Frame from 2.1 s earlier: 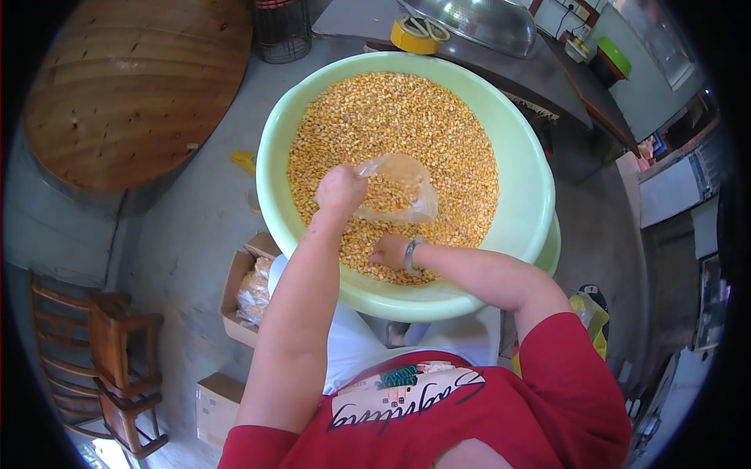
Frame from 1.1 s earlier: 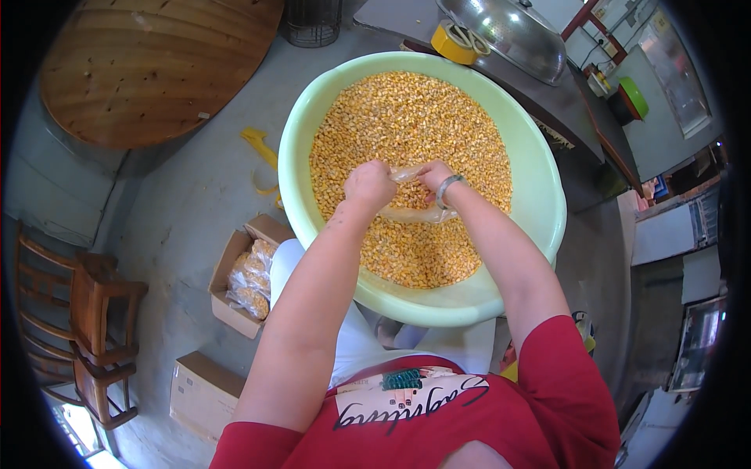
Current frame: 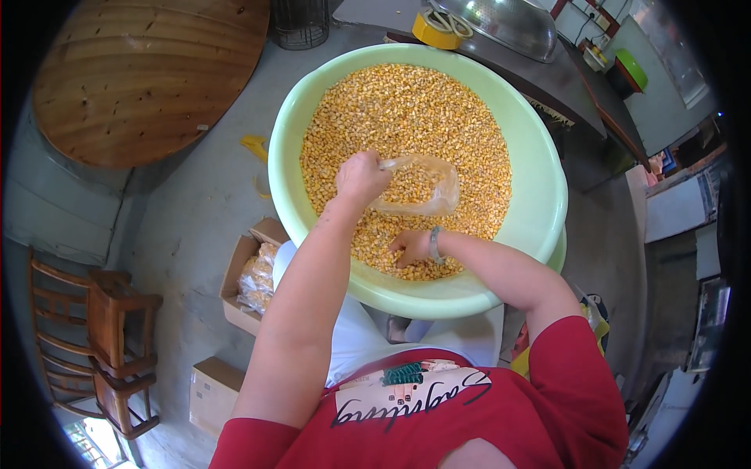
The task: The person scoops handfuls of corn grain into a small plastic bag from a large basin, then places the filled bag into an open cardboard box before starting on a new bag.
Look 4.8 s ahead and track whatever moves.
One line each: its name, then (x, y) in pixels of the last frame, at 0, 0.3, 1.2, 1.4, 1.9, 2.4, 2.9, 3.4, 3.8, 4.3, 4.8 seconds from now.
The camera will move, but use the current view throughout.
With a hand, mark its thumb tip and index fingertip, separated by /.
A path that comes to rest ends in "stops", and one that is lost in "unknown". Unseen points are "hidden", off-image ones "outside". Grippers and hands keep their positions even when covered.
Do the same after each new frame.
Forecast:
small clear plastic bag of corn: (418, 186) (416, 186) (409, 189) (401, 191) (418, 184) (412, 182) (387, 185) (390, 184) (403, 186) (409, 191) (426, 196)
left hand: (385, 173)/(378, 169) (387, 167)/(379, 167) (385, 160)/(378, 163) (383, 165)/(378, 168) (386, 179)/(382, 177) (377, 164)/(372, 166) (358, 155)/(350, 158) (356, 156)/(350, 157) (360, 159)/(356, 158) (357, 165)/(355, 162) (382, 168)/(376, 164)
right hand: (396, 266)/(399, 260) (391, 252)/(404, 256) (406, 160)/(398, 160) (399, 180)/(388, 178) (386, 258)/(396, 252) (388, 258)/(405, 265) (380, 171)/(385, 179) (386, 171)/(380, 170) (443, 212)/(442, 208) (453, 219)/(449, 216) (487, 194)/(478, 193)

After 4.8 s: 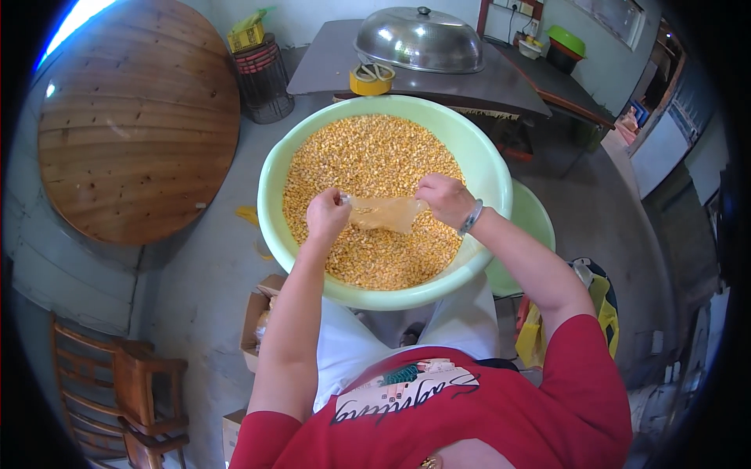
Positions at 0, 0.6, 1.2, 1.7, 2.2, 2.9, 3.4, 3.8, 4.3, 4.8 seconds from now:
small clear plastic bag of corn: (384, 215) (384, 259) (380, 255) (374, 256) (368, 255) (375, 258) (376, 260) (376, 256) stops
left hand: (346, 203)/(341, 201) (347, 239)/(345, 238) (360, 232)/(354, 217) (370, 224)/(368, 224) (349, 224)/(346, 221) (373, 227)/(370, 200) (374, 246)/(378, 236) (371, 239)/(374, 235) (373, 242)/(383, 237) (362, 224)/(362, 223)
right hand: (431, 198)/(422, 199) (446, 222)/(443, 222) (410, 225)/(403, 226) (386, 236)/(372, 215) (370, 217)/(368, 228) (366, 231)/(368, 239) (375, 217)/(377, 232) (378, 230)/(374, 231) (378, 231)/(373, 228) (375, 220)/(376, 222)

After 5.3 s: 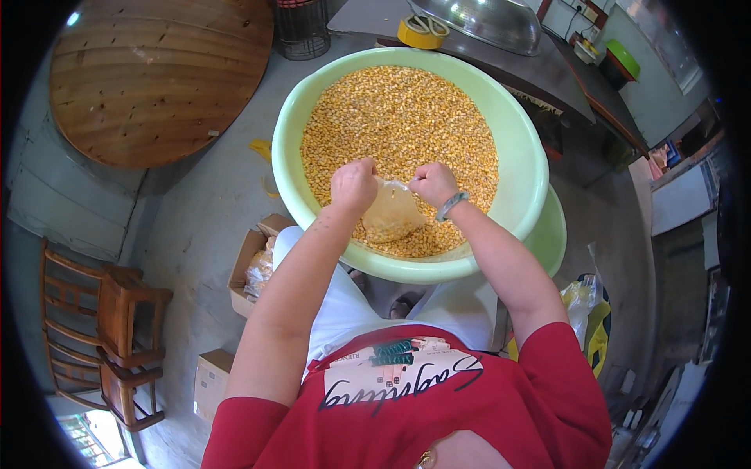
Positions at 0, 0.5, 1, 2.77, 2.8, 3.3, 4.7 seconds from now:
small clear plastic bag of corn: (392, 212) (392, 218) (391, 216) (389, 180) (387, 179) (303, 152) (262, 293)
left hand: (369, 175)/(369, 174) (356, 186)/(357, 187) (385, 174)/(389, 170) (389, 164)/(390, 165) (387, 162)/(387, 162) (281, 124)/(279, 118) (258, 291)/(257, 291)
right hand: (411, 182)/(414, 182) (419, 200)/(423, 202) (395, 183)/(391, 181) (419, 157)/(415, 167) (418, 159)/(414, 166) (411, 185)/(408, 183) (418, 217)/(418, 218)

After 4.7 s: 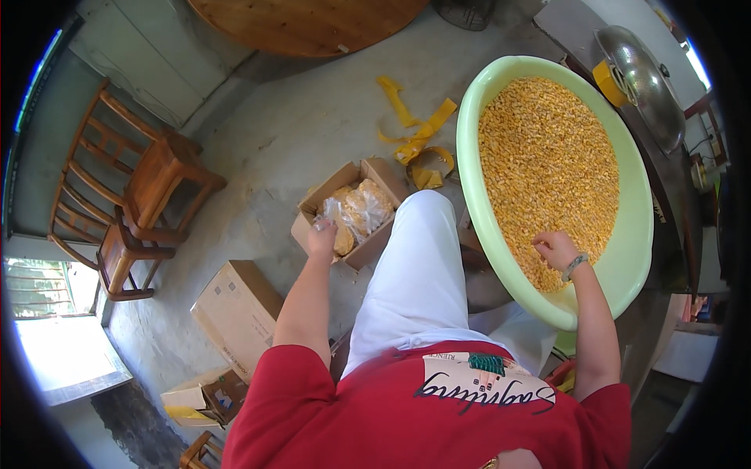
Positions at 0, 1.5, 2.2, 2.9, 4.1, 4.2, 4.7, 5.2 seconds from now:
small clear plastic bag of corn: (336, 231) (340, 203) (342, 203) (341, 212) (335, 216) stops
left hand: (332, 227)/(330, 226) (358, 204)/(357, 202) (358, 205)/(357, 204) (360, 229)/(358, 226) (367, 215)/(361, 204) (373, 217)/(363, 201) (374, 215)/(370, 204) (387, 229)/(380, 229)
right hand: (538, 247)/(535, 248) (540, 255)/(538, 254) (541, 256)/(539, 255) (542, 259)/(539, 259) (546, 262)/(543, 261) stops

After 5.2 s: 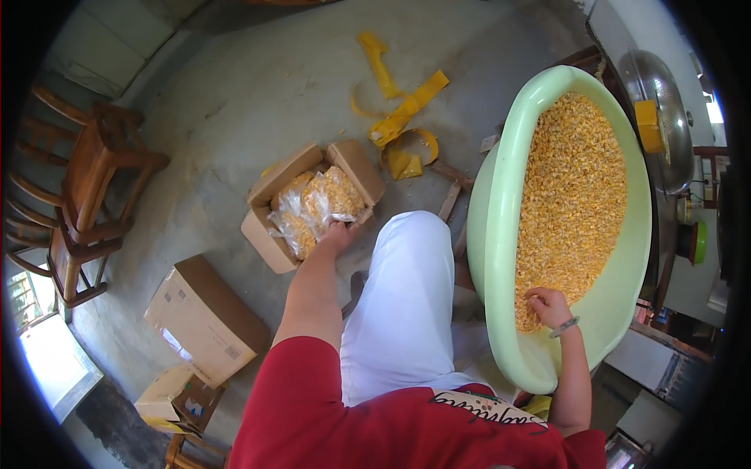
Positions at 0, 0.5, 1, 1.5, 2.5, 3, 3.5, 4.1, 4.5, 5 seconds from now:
left hand: (354, 227)/(345, 223) (362, 227)/(353, 213) (330, 227)/(319, 213) (305, 233)/(304, 237) (308, 211)/(295, 206) (331, 240)/(327, 233) (419, 185)/(421, 175) (537, 279)/(534, 259) (533, 264)/(525, 245) (534, 264)/(527, 248)
right hand: (532, 300)/(528, 299) (532, 301)/(528, 299) (532, 302)/(527, 300) (532, 301)/(528, 298) (533, 300)/(528, 299) (518, 307)/(515, 300) (509, 305)/(501, 292) (538, 272)/(537, 246) (553, 291)/(548, 272) (600, 379)/(603, 369)

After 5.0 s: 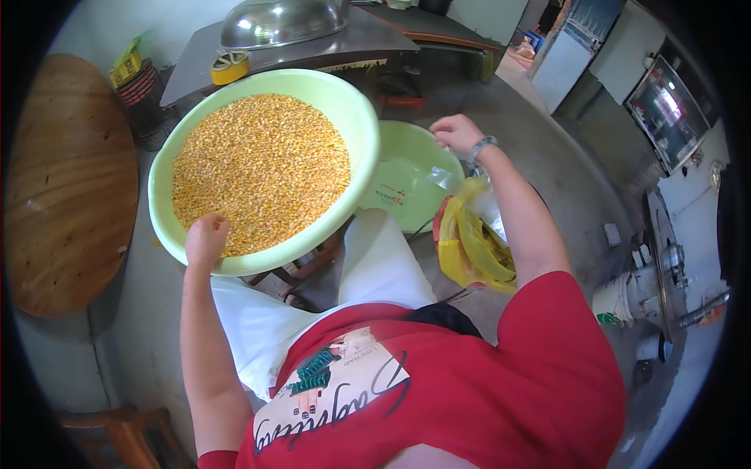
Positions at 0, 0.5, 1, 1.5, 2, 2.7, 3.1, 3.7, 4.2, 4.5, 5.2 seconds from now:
empty clear plastic bag: (469, 188) (469, 188) (470, 188) (460, 187) (479, 173) (333, 242) (322, 257) (320, 234) (281, 227) (282, 221) (310, 228)
roll of plastic bags: (492, 216) (492, 216) (492, 216) (490, 208) (500, 221) (509, 222) stops
left hand: (226, 223)/(222, 223) (222, 223)/(219, 224) (223, 222)/(219, 221) (222, 222)/(217, 222) (219, 224)/(215, 224) (249, 224)/(250, 217) (317, 247)/(313, 223) (285, 243)/(275, 202) (237, 240)/(226, 212) (224, 220)/(211, 200) (323, 205)/(323, 208)
right hand: (437, 137)/(431, 132) (499, 173)/(500, 172) (491, 184)/(507, 171) (494, 221)/(499, 202) (495, 189)/(489, 194) (364, 257)/(351, 240) (346, 279)/(330, 260) (365, 208)/(367, 212) (341, 199)/(342, 205) (335, 196)/(337, 202) (331, 201)/(333, 203)

